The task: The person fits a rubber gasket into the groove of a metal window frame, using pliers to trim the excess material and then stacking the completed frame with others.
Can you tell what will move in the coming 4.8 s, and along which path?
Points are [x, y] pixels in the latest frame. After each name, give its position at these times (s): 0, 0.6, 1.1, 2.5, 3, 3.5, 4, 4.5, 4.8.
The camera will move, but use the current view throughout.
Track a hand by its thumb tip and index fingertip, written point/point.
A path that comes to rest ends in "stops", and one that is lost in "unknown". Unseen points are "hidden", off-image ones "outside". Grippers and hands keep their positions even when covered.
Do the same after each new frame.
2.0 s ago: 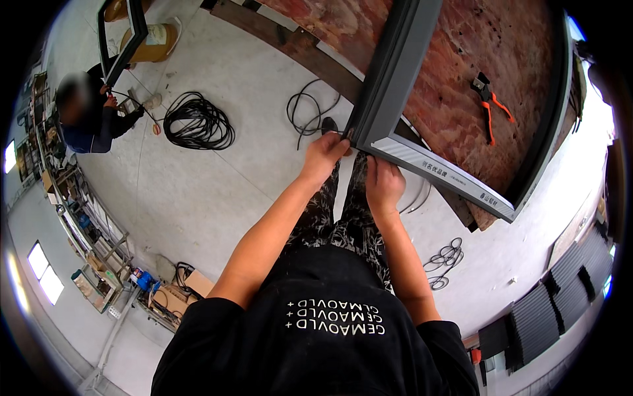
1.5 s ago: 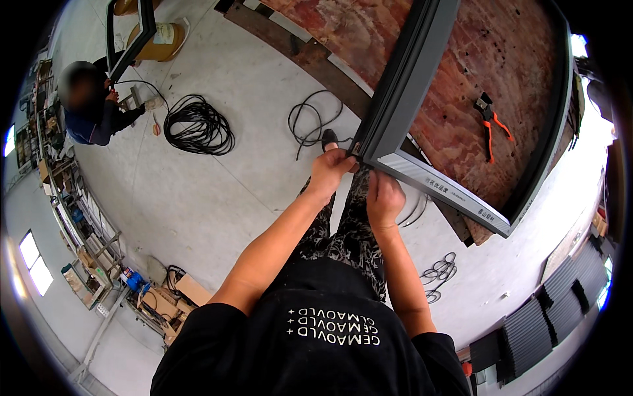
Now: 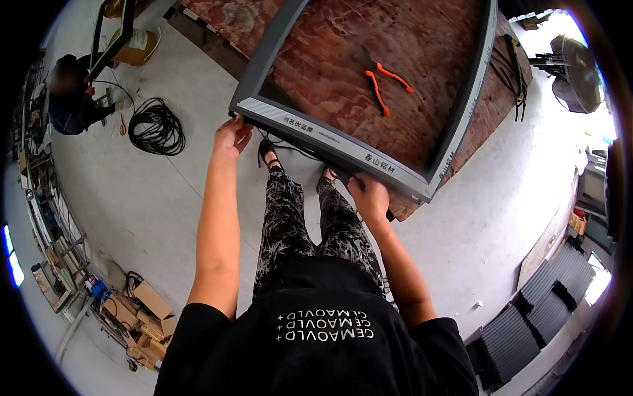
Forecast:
orange-handled pliers: [376, 73] [376, 73] [376, 73] [304, 183] [311, 168] [509, 143] hidden [550, 72] [492, 101]
long black rubber gasket: [297, 149] [333, 182] [313, 172] [284, 164] [288, 160] [249, 132] [273, 131] [270, 135] [261, 137]
black rubber gasket offcut: hidden hidden hidden hidden hidden [395, 150] [485, 228] [488, 103] [464, 134]
left hand: [241, 116]/[238, 119] [318, 172]/[318, 159] [307, 179]/[305, 172] [279, 170]/[275, 166] [282, 166]/[278, 162] [274, 154]/[273, 153] [293, 134]/[294, 131] [298, 142]/[297, 141] [291, 144]/[289, 142]
right hand: [352, 178]/[357, 175] [348, 191]/[349, 187] [323, 176]/[323, 169] [291, 193]/[293, 183] [312, 178]/[322, 170] [510, 126]/[505, 127] unknown

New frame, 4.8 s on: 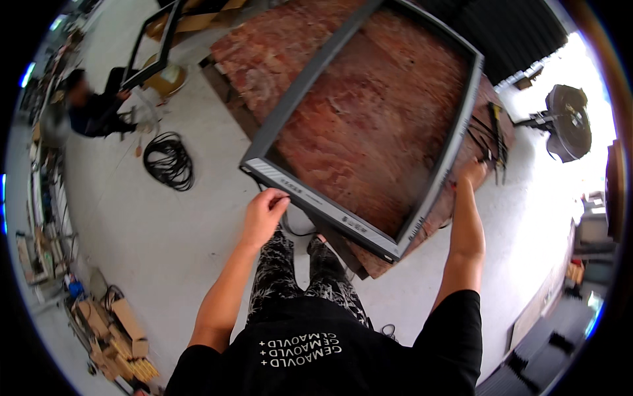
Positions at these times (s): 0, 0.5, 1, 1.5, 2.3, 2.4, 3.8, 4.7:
grey metal window frame: [316, 205] [316, 205] [323, 208] [318, 201] [273, 181] [278, 175] stops
long black rubber gasket: [263, 190] [271, 197] [291, 203] [268, 197] [260, 200] [251, 180] [269, 191] [271, 190]
black rubber gasket offcut: [445, 203] [451, 197] [462, 204] stops
left hand: [286, 200]/[285, 198] [302, 206]/[300, 204] [324, 217]/[328, 213] [308, 224]/[315, 221] [250, 195]/[254, 192] [239, 166]/[240, 166] [251, 160]/[252, 161] [263, 173]/[262, 173]
right hand: [476, 157]/[479, 163] [463, 156]/[473, 171] [431, 231]/[435, 226] [328, 217]/[347, 205] [262, 200]/[265, 195] [264, 194]/[267, 188] [280, 206]/[283, 204] [284, 204]/[284, 203]

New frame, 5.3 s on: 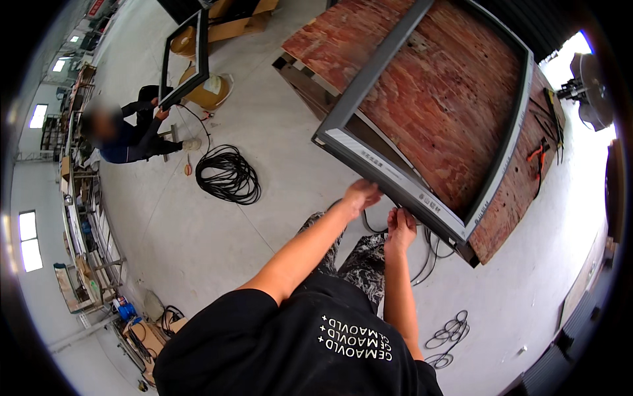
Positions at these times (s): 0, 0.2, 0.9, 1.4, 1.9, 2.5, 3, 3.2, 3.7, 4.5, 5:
long black rubber gasket: [393, 202] [400, 204] [395, 196] [410, 206] [408, 204] [410, 204] [415, 210] [411, 209] [393, 197] stops
left hand: [374, 181]/[373, 184] [380, 182]/[380, 184] [377, 177]/[377, 183] [402, 194]/[400, 198] [397, 194]/[395, 197] [402, 193]/[402, 199] [407, 198]/[404, 206] [406, 200]/[404, 209] [380, 188]/[383, 188] [387, 186]/[389, 190] [387, 188]/[389, 192]
right hand: [401, 209]/[400, 208] [403, 215]/[404, 212] [422, 191]/[432, 194] [425, 189]/[432, 190] [425, 189]/[434, 190] [425, 188]/[433, 189] [422, 190]/[431, 190] stops

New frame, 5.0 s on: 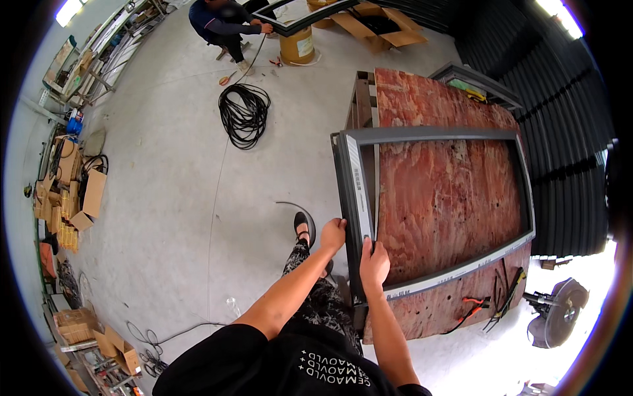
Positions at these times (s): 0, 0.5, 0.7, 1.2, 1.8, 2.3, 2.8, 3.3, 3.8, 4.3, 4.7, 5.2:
grey metal window frame: [360, 213] [360, 210] [359, 211] [361, 212] [361, 213] [354, 232] [351, 220] [357, 209] stops
left hand: [344, 220]/[342, 225] [345, 225]/[346, 231] [345, 229]/[339, 231] [348, 236]/[347, 238] [352, 193]/[345, 188] [375, 217]/[364, 219] [366, 205]/[368, 197] [341, 106]/[341, 116] [350, 104]/[350, 116] stops
right hand: [368, 240]/[372, 250] [368, 239]/[372, 250] [367, 238]/[372, 250] [368, 240]/[373, 250] [369, 240]/[373, 251] [366, 264]/[371, 273] [391, 170]/[393, 185] [405, 102]/[408, 104] [416, 101]/[424, 93] [414, 99]/[421, 91] stops

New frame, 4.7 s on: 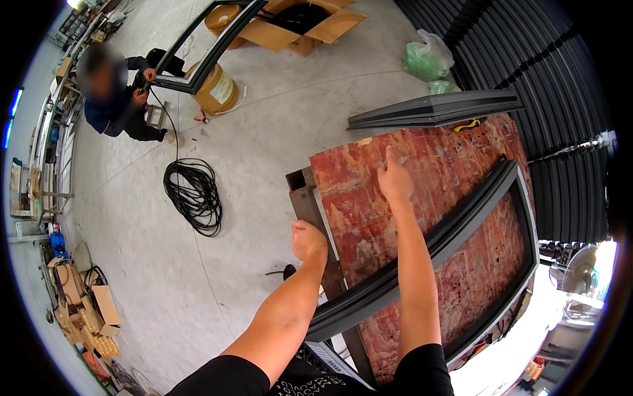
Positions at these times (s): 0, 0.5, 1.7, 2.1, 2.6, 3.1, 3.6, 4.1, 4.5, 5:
right hand: [384, 170]/[390, 147] [385, 164]/[390, 143] [381, 167]/[380, 148] [382, 166]/[382, 148] [388, 168]/[386, 150] [388, 182]/[392, 162] [386, 181]/[390, 161] [374, 171]/[377, 146] [350, 174]/[361, 145] [372, 172]/[390, 148]

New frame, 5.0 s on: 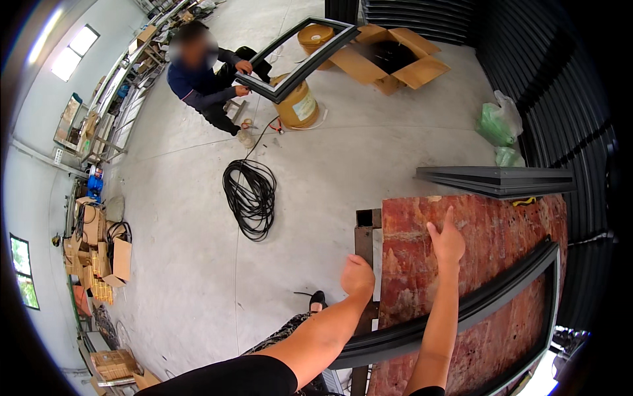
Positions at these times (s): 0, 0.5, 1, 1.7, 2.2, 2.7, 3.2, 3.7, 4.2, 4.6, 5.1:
right hand: [432, 227]/[453, 208] [429, 231]/[451, 208] [427, 230]/[450, 210] [433, 226]/[441, 206] [440, 227]/[443, 203] [450, 220]/[453, 200] [447, 231]/[450, 211] [428, 247]/[440, 229] [440, 221]/[446, 204] [429, 243]/[430, 223] [438, 235]/[439, 215]

